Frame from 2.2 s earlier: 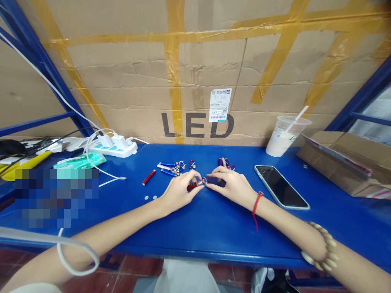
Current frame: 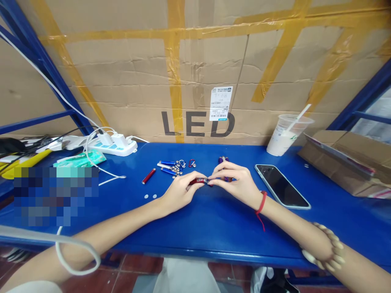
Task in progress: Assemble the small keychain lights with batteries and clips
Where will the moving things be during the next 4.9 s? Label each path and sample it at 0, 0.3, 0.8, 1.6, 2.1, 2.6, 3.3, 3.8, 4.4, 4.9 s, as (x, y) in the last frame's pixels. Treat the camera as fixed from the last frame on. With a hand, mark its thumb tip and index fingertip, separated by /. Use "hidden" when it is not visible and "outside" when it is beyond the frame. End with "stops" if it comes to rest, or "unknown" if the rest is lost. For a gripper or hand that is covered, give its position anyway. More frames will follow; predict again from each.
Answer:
red keychain light with carabiner clip: (199, 181) (199, 184) (200, 189) (200, 182) (200, 185) (200, 187) (201, 184) (199, 180) (197, 179) (191, 175)
left hand: (203, 183)/(207, 181) (203, 186)/(206, 185) (202, 190)/(202, 193) (203, 185)/(207, 181) (204, 187)/(208, 186) (203, 189)/(210, 182) (203, 186)/(209, 183) (202, 182)/(207, 180) (202, 181)/(205, 177) (198, 177)/(190, 178)
right hand: (209, 180)/(209, 180) (209, 182)/(209, 184) (206, 187)/(208, 190) (205, 181)/(208, 185) (211, 184)/(209, 184) (209, 183)/(209, 187) (204, 184)/(211, 192) (207, 179)/(207, 174) (205, 181)/(206, 172) (207, 183)/(209, 183)

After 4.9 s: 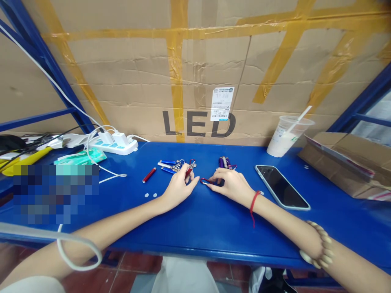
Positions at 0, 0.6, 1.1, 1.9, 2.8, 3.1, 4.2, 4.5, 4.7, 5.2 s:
red keychain light with carabiner clip: (192, 175) (194, 175) (195, 176) (199, 173) (197, 177) (198, 181) (198, 179) (198, 180) (201, 177) (198, 181)
left hand: (199, 177)/(191, 178) (198, 175)/(192, 180) (202, 177)/(192, 181) (200, 176)/(201, 182) (202, 178)/(203, 178) (204, 183)/(203, 177) (200, 180)/(201, 177) (199, 181)/(201, 181) stops
right hand: (207, 183)/(209, 183) (204, 185)/(200, 178) (205, 190)/(204, 188) (214, 175)/(207, 171) (208, 184)/(203, 164) (204, 186)/(200, 182) (208, 184)/(201, 179) (210, 183)/(205, 181) (212, 180)/(208, 178) (204, 193)/(203, 178)

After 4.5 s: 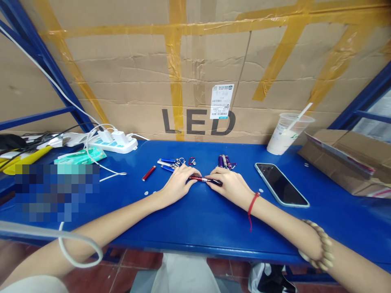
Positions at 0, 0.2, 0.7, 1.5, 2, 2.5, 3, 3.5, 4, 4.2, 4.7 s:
red keychain light with carabiner clip: (198, 178) (201, 175) (198, 179) (198, 179) (216, 164) stops
blue keychain light tube: (167, 168) (167, 168) (167, 168) (167, 168) (167, 168) (166, 169) (165, 169) (161, 161) (153, 152) (153, 164) (154, 172)
left hand: (199, 179)/(201, 179) (197, 178)/(200, 176) (199, 180)/(200, 179) (199, 180)/(200, 179) (197, 175)/(197, 171) (183, 173)/(178, 166) (170, 173)/(170, 167) (171, 158)/(169, 157) (168, 151)/(168, 148) (169, 163)/(170, 159) (168, 174)/(172, 169)
right hand: (209, 181)/(204, 179) (212, 178)/(208, 176) (204, 191)/(203, 176) (206, 183)/(201, 175) (220, 168)/(222, 168) (215, 166)/(214, 165) (207, 182)/(204, 180) (184, 189)/(182, 178) (187, 174)/(185, 174) (178, 174)/(179, 170) (177, 176)/(181, 175)

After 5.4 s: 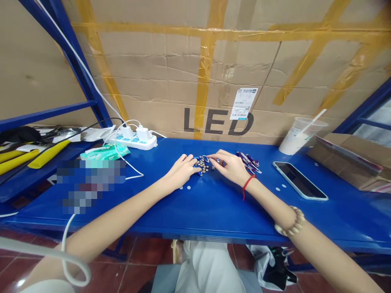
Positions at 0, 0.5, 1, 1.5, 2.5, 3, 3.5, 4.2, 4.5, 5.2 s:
silver button battery: hidden hidden (203, 175) (205, 163) (202, 166) hidden hidden hidden hidden hidden
left hand: (196, 168)/(202, 170) (195, 161)/(198, 161) (200, 163)/(203, 165) (202, 167)/(204, 167) (202, 167)/(205, 167) (200, 165)/(204, 165) (196, 166)/(199, 168) (202, 164)/(202, 161) (201, 164)/(201, 161) (203, 167)/(204, 163)
right hand: (212, 159)/(207, 158) (205, 173)/(201, 169) (204, 177)/(203, 176) (207, 163)/(206, 163) (207, 169)/(203, 167) (210, 165)/(210, 162) (210, 163)/(208, 162) (202, 177)/(200, 176) (207, 167)/(206, 166) (209, 164)/(204, 163)

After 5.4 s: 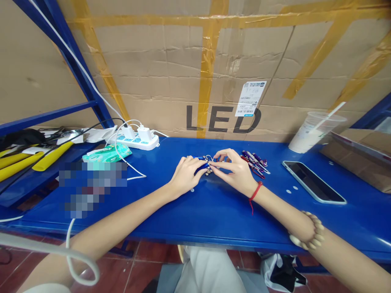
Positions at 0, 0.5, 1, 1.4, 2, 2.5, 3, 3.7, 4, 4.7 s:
left hand: (207, 169)/(208, 164) (206, 167)/(208, 163) (206, 169)/(208, 167) (204, 169)/(207, 168) (193, 162)/(203, 163) (201, 164)/(197, 164) (200, 163)/(199, 163) (202, 166)/(201, 166) (206, 170)/(205, 169) (205, 170)/(206, 168)
right hand: (213, 166)/(209, 166) (213, 167)/(211, 164) (211, 170)/(208, 166) (211, 170)/(212, 167) (210, 172)/(206, 168) (207, 176)/(202, 168) (207, 178)/(200, 168) (210, 169)/(208, 167) (209, 166)/(208, 166) (210, 170)/(208, 167)

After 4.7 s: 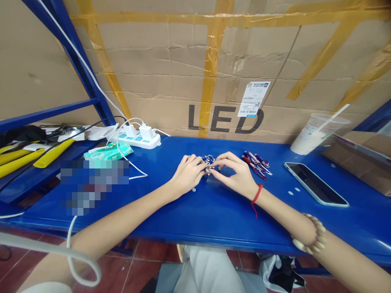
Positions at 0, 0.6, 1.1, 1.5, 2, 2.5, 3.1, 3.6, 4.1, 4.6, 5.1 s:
silver button battery: hidden hidden hidden (211, 174) (210, 164) (209, 168) hidden hidden hidden hidden hidden
right hand: (213, 170)/(210, 167) (213, 169)/(209, 158) (210, 176)/(208, 175) (210, 176)/(211, 174) (215, 168)/(210, 166) (213, 171)/(210, 171) (212, 172)/(211, 168) (213, 174)/(212, 173) (217, 165)/(213, 162) (217, 164)/(212, 160) (216, 168)/(217, 167)

